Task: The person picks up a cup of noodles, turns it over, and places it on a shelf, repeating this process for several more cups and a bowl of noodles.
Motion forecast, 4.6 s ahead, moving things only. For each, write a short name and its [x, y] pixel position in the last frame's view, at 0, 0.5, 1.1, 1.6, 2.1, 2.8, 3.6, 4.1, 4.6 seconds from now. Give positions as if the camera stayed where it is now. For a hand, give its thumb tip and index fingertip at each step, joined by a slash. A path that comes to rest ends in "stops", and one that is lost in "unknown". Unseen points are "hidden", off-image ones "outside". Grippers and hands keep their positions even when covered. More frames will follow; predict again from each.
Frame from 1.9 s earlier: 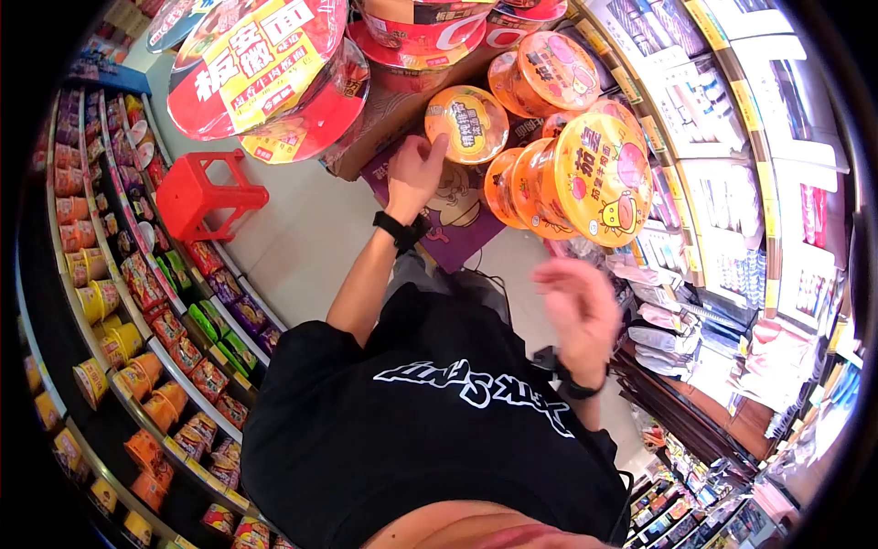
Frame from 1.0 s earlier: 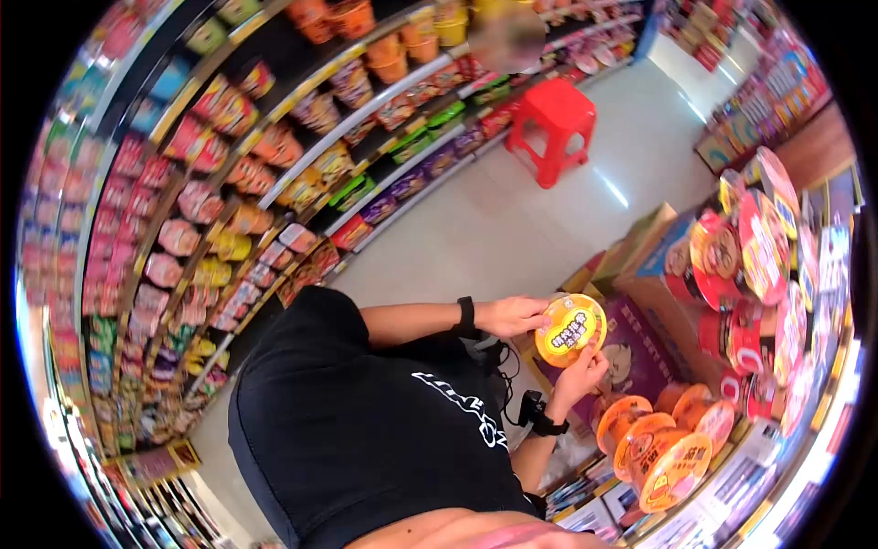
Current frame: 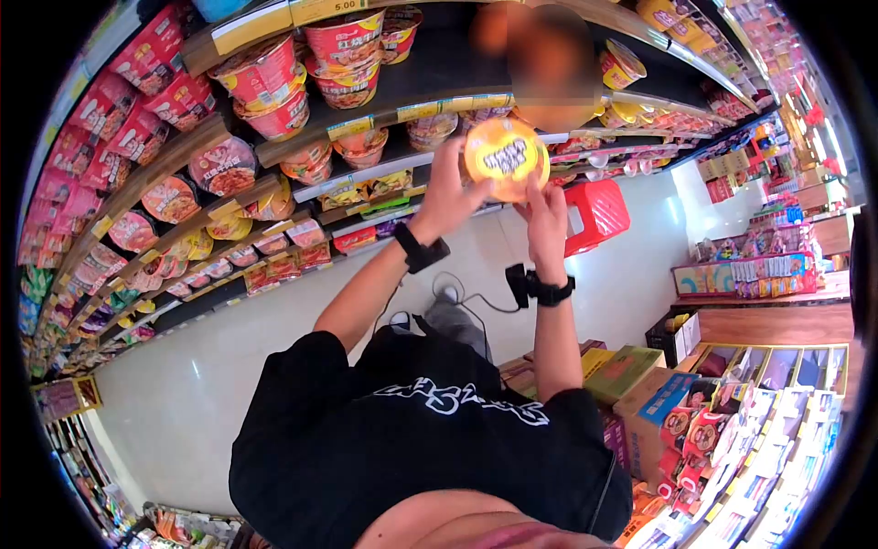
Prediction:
yellow noodle bowl: [505, 159] [483, 48] [456, 27] [463, 36] stops
orange noodle bowl: [625, 527] [625, 527] [625, 527] [625, 527] [625, 527] [625, 527] [627, 526] [632, 528] [644, 531]
left hand: [490, 179]/[468, 141] [476, 61]/[442, 31] [454, 34]/[432, 20] [486, 82]/[481, 53] [553, 266]/[566, 240] [579, 479]/[607, 464] [639, 503]/[639, 498] [644, 516]/[647, 508] [643, 530]/[658, 510]
right hand: [533, 180]/[531, 186] [511, 62]/[505, 70] [466, 34]/[464, 39] [488, 70]/[488, 65] [550, 235]/[574, 242] [600, 463]/[609, 468] [605, 545]/[607, 537] outside/[610, 540] outside/[629, 533]

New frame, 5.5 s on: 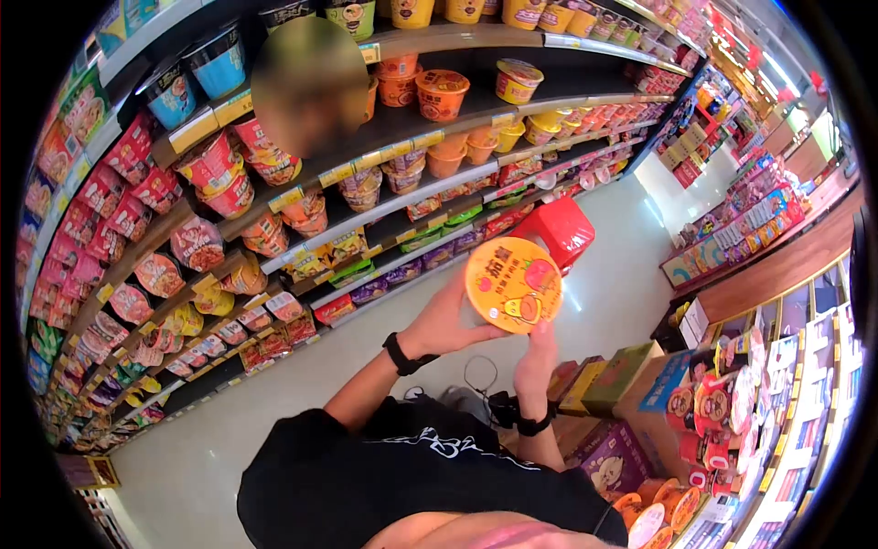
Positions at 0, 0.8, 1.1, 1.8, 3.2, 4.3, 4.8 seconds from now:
orange noodle bowl: [512, 285] [425, 110] [432, 95] [445, 87] [436, 96] stops
left hand: [502, 334]/[490, 258] [439, 121]/[401, 98] [448, 107]/[410, 89] [451, 105]/[427, 83] [523, 304]/[525, 297] [637, 510]/[643, 492] [636, 528]/[656, 504]
right hand: [541, 318]/[533, 297] [455, 102]/[443, 111] [464, 87]/[450, 99] [471, 80]/[466, 76] [510, 289]/[515, 289] [622, 543]/[623, 542] [631, 539]/[635, 536]

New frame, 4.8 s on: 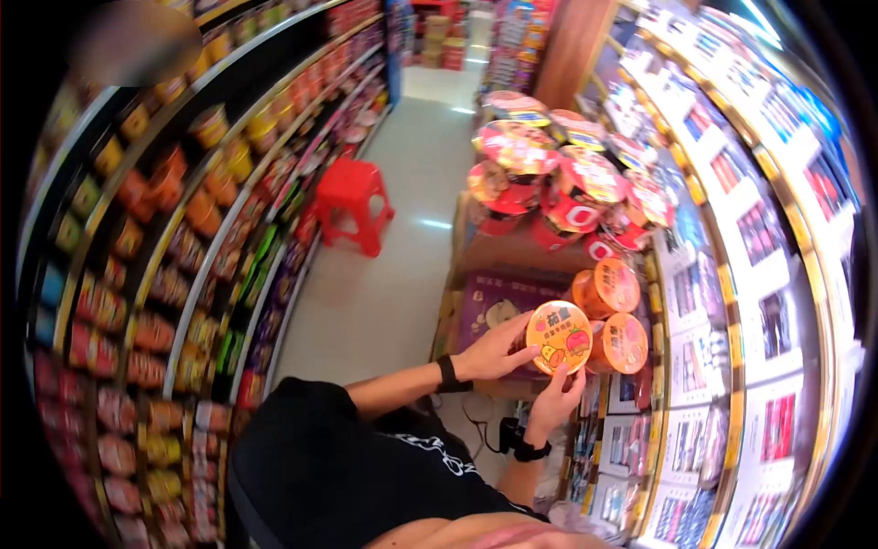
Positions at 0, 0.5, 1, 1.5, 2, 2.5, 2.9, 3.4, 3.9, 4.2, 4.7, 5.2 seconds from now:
orange noodle bowl: [558, 338] [394, 322] [197, 242] [171, 154] [170, 140] [167, 156] [158, 154] stops
orange noodle bowl: [544, 346] [544, 346] [544, 346] [544, 346] [544, 346] [544, 346] [544, 346] [544, 346] [544, 346] [544, 346] [517, 341] [313, 232]
left hand: [537, 347]/[540, 308] [410, 359]/[375, 297] [229, 270]/[195, 244] [188, 172]/[164, 166] [170, 150]/[160, 152] [168, 159]/[161, 159] [184, 151]/[174, 148] [277, 198]/[290, 191] [395, 310]/[414, 307] [515, 341]/[524, 325] [494, 338]/[507, 316] [316, 266]/[285, 231]
right hand: [562, 361]/[574, 353] [436, 335]/[448, 319] [232, 257]/[241, 232] [187, 162]/[192, 139] [173, 139]/[172, 127] [164, 157]/[162, 153] [182, 150]/[183, 140] [271, 200]/[277, 193] [382, 306]/[394, 304] [518, 366]/[536, 374] [516, 363]/[535, 364] [334, 237]/[344, 226]

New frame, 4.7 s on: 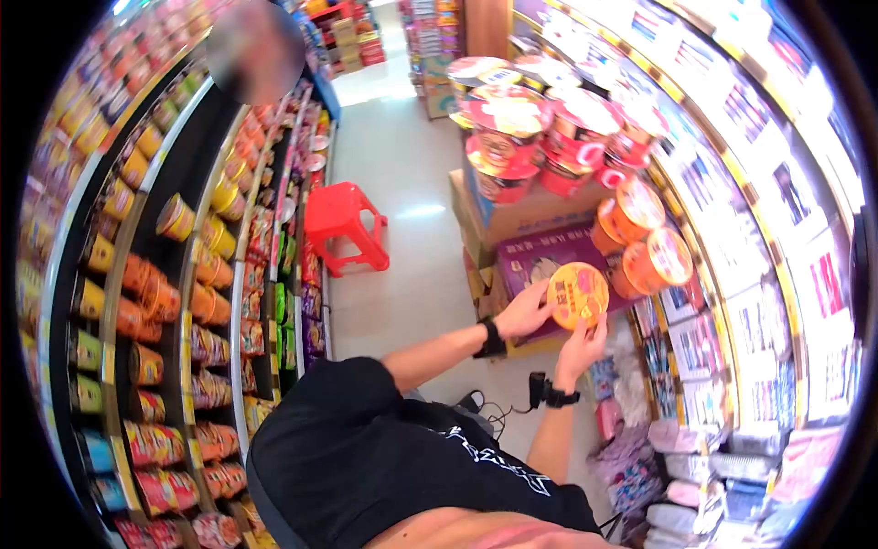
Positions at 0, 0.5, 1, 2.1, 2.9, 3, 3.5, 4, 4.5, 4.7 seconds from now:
orange noodle bowl: [576, 295] [338, 276] [161, 290] [139, 293] stops
left hand: [557, 301]/[558, 275] [355, 309]/[306, 288] [178, 296]/[147, 314] [149, 295]/[128, 311] [308, 288]/[319, 287] [341, 301]/[351, 303] [534, 383]/[532, 385] [634, 339]/[630, 291] [659, 285]/[657, 247] [659, 284]/[653, 256]
right hand: [582, 316]/[598, 309] [360, 272]/[365, 257] [167, 278]/[166, 257] [156, 285]/[151, 270] [302, 294]/[304, 288] [336, 307]/[337, 304] [520, 377]/[520, 379] [631, 346]/[638, 342] [681, 278]/[684, 274] [679, 280]/[683, 272]

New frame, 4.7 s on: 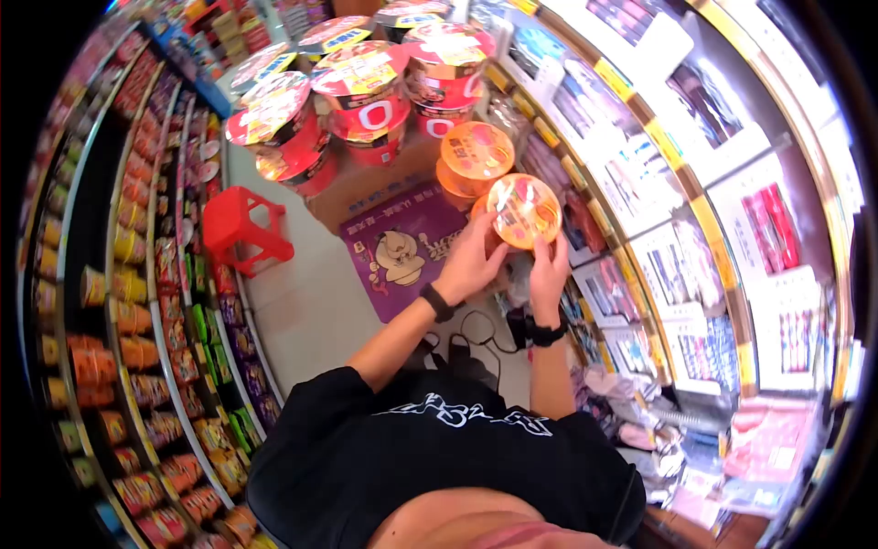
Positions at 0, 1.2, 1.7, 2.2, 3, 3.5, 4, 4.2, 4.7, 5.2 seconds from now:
orange noodle bowl: [523, 211] [172, 366] [117, 331] [84, 321] [96, 330] [106, 328] [101, 335] stops
left hand: [506, 245]/[495, 212] [183, 401]/[172, 401] [121, 352]/[114, 355] [95, 325]/[81, 331] [101, 363]/[92, 389] [102, 368]/[94, 390] [103, 367]/[95, 389] [104, 366]/[95, 387] [104, 362]/[92, 380] [103, 364]/[95, 387]
right hand: [539, 234]/[550, 221] [175, 376]/[178, 355] [118, 327]/[120, 315] [81, 313]/[81, 308] [83, 319]/[82, 318] [91, 311]/[87, 310] [89, 322]/[86, 323] [90, 326]/[88, 319] [89, 327]/[87, 314] [95, 329]/[90, 310]

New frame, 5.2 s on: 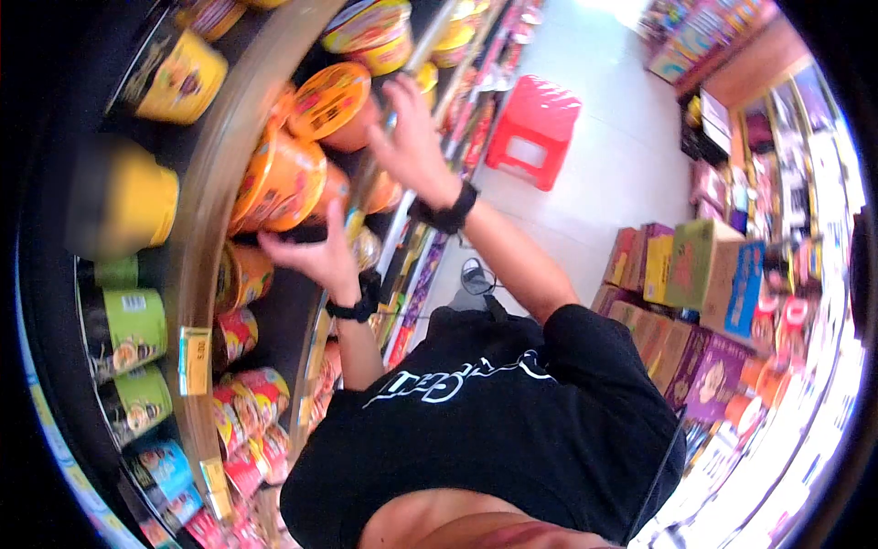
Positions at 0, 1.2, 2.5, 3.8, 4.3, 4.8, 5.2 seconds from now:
orange noodle bowl: [777, 390] [777, 390] [762, 427] [396, 98] [327, 71] [321, 85] hidden
left hand: [336, 199]/[266, 221] [702, 443]/[703, 427] [734, 445]/[753, 446] [457, 169]/[377, 161] [369, 92]/[282, 97] [295, 267]/[276, 270] [240, 292]/[229, 283]
right hand: [369, 125]/[391, 83] [698, 428]/[696, 430] [758, 442]/[767, 426] [434, 146]/[424, 59] [317, 85]/[305, 36] [403, 130]/[415, 88] [448, 211]/[462, 171]

